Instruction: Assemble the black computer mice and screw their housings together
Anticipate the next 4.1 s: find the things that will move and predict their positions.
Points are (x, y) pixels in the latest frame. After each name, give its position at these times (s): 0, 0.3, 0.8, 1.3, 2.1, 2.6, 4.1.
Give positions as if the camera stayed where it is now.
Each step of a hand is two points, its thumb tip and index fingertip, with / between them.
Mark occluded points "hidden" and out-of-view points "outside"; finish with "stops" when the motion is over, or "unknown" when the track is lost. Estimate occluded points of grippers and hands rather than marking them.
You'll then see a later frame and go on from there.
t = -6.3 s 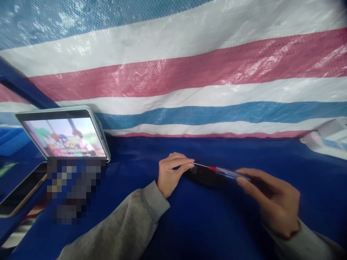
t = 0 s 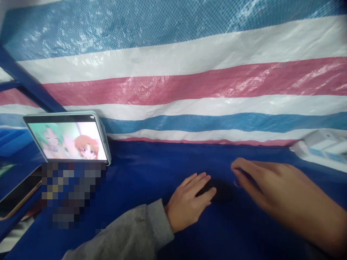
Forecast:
black computer mouse: (214, 191) (215, 191) (215, 192) (221, 194) (225, 193) (222, 188) (206, 181)
screwdriver with clear blue and red handle: (237, 181) (237, 182) (234, 180) (251, 183) (257, 187) (252, 182) (231, 188)
left hand: (210, 200)/(216, 190) (210, 200)/(216, 190) (210, 201)/(217, 190) (207, 203)/(222, 193) (211, 201)/(226, 192) (206, 195)/(223, 188) (202, 179)/(204, 171)
right hand: (238, 171)/(234, 174) (240, 175)/(232, 171) (234, 173)/(232, 174) (249, 182)/(264, 167) (264, 188)/(279, 176) (251, 182)/(266, 171) (225, 169)/(223, 165)

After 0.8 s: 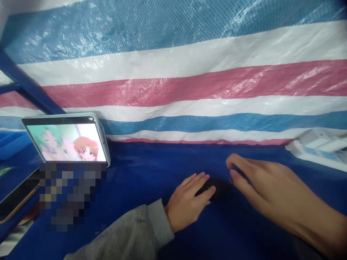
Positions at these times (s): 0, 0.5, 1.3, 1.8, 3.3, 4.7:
black computer mouse: (214, 191) (220, 193) (223, 191) (220, 187) (205, 180) (205, 180)
screwdriver with clear blue and red handle: (232, 178) (248, 181) (254, 184) (249, 180) (230, 187) hidden
left hand: (209, 200)/(216, 189) (206, 201)/(221, 192) (210, 200)/(225, 191) (205, 194)/(221, 187) (201, 178)/(203, 170) (195, 178)/(200, 176)
right hand: (232, 171)/(230, 172) (246, 179)/(261, 165) (261, 185)/(275, 173) (248, 180)/(262, 169) (223, 168)/(222, 164) (209, 181)/(209, 172)

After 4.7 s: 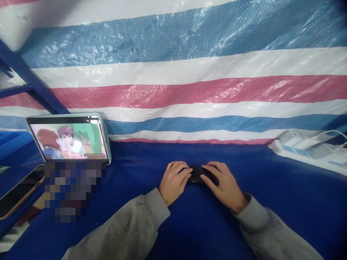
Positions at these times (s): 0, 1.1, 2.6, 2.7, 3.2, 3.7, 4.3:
left hand: (190, 173)/(195, 171) (189, 174)/(193, 176) (190, 174)/(192, 177) (190, 174)/(192, 177) (198, 185)/(198, 171) (191, 173)/(193, 167) (197, 183)/(201, 170)
right hand: (203, 176)/(202, 168) (202, 178)/(201, 168) (202, 177)/(201, 168) (202, 177)/(201, 168) (202, 177)/(201, 167) (206, 179)/(201, 163) (215, 170)/(216, 163)

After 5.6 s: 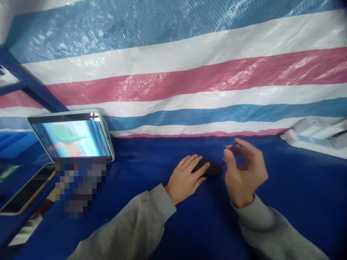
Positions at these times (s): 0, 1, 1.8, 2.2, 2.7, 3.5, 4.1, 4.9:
right hand: (225, 152)/(237, 140) (229, 158)/(241, 143) (228, 160)/(240, 141) (229, 160)/(241, 143) (231, 160)/(242, 144) (229, 162)/(240, 145) (230, 161)/(242, 143) (231, 158)/(243, 142)

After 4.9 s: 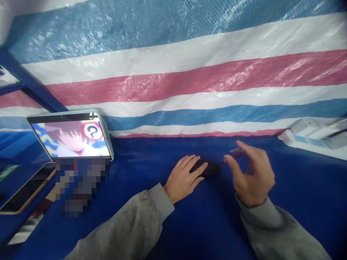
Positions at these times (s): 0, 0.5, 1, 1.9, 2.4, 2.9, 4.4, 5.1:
black computer mouse: (204, 168) (204, 168) (204, 169) (204, 168) (204, 168) (199, 162) (202, 164) (202, 165)
screwdriver with clear blue and red handle: (229, 157) (230, 156) (232, 155) (231, 156) (244, 152) (218, 168) (218, 189) (218, 189)
left hand: (204, 177)/(207, 164) (203, 177)/(208, 165) (203, 177)/(208, 165) (203, 177)/(207, 165) (202, 177)/(207, 164) (194, 169)/(199, 158) (189, 163)/(194, 160) (189, 163)/(194, 164)
right hand: (228, 158)/(239, 141) (229, 159)/(237, 141) (225, 158)/(236, 141) (229, 158)/(242, 141) (239, 152)/(252, 137) (216, 156)/(220, 153) (204, 172)/(202, 157) (203, 172)/(202, 158)

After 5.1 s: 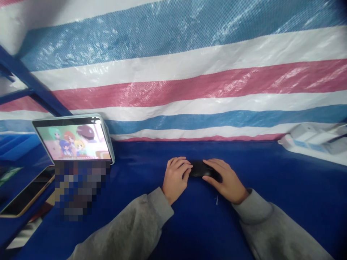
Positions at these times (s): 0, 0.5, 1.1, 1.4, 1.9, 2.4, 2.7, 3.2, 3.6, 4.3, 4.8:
screwdriver with clear blue and red handle: (218, 195) (218, 195) (218, 195) (218, 195) (218, 195) (218, 195) (218, 195) (218, 195) (220, 184) (223, 165) (215, 168)
left hand: (189, 168)/(195, 169) (190, 169)/(195, 172) (189, 169)/(194, 170) (189, 169)/(195, 168) (188, 169)/(194, 171) (195, 174)/(197, 167) (199, 176)/(198, 164) (203, 178)/(202, 163) (201, 178)/(204, 167) (204, 181)/(204, 171) (201, 176)/(201, 174)
right hand: (204, 177)/(203, 162) (204, 177)/(203, 163) (204, 177)/(203, 163) (204, 177)/(204, 162) (204, 177)/(204, 163) (204, 177)/(204, 162) (205, 177)/(204, 161) (211, 170)/(208, 161) (219, 169)/(219, 162) (234, 160)/(242, 150) (226, 166)/(233, 157)

